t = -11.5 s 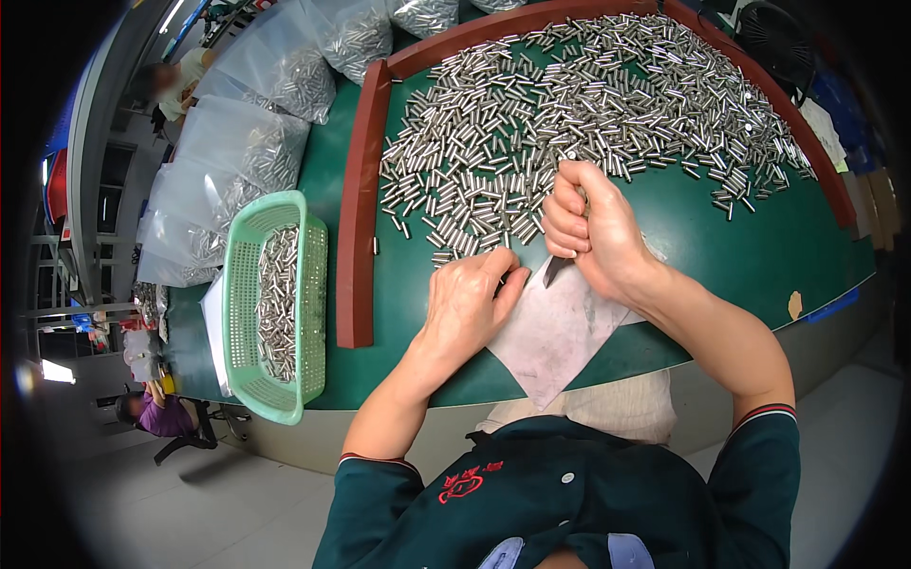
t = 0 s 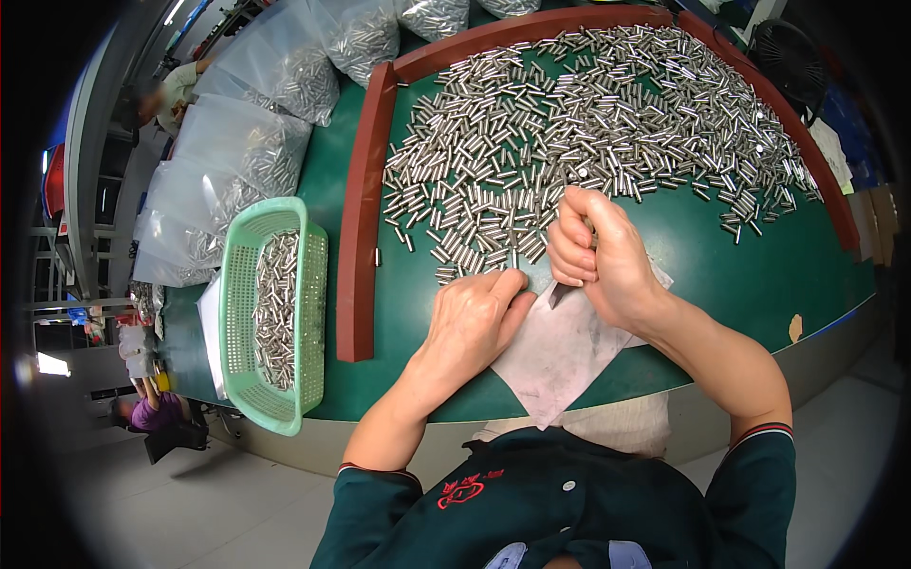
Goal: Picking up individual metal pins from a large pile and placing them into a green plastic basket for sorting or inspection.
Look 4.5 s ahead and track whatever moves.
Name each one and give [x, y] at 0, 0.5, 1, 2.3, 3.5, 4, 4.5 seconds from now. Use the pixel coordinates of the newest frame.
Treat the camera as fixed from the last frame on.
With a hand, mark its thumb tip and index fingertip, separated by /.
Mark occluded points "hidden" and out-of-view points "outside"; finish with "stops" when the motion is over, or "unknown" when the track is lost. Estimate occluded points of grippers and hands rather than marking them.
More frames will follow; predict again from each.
left hand: [523, 298]/[515, 292] [523, 298]/[513, 291] [523, 298]/[513, 291] [521, 304]/[507, 298] [515, 290]/[502, 292] [492, 280]/[480, 279] [512, 293]/[505, 293]

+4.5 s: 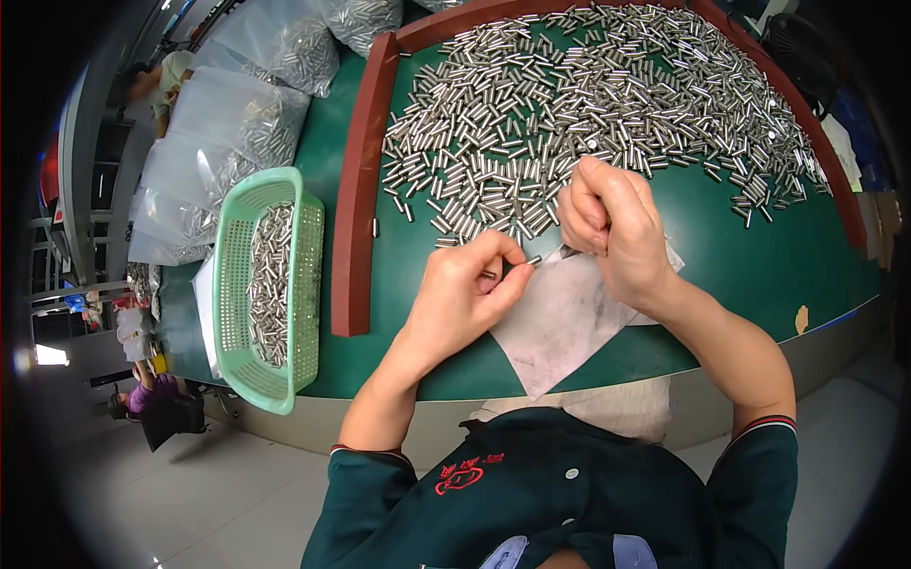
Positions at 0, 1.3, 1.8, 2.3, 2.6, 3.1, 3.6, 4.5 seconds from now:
small metal pin: [534, 260] [514, 249] hidden hidden hidden hidden hidden hidden
left hand: [515, 267]/[508, 267] [505, 246]/[535, 240] [476, 236]/[487, 256] [514, 248]/[498, 245] [509, 247]/[501, 245] [493, 227]/[509, 232] [491, 227]/[509, 247] [523, 262]/[516, 248]

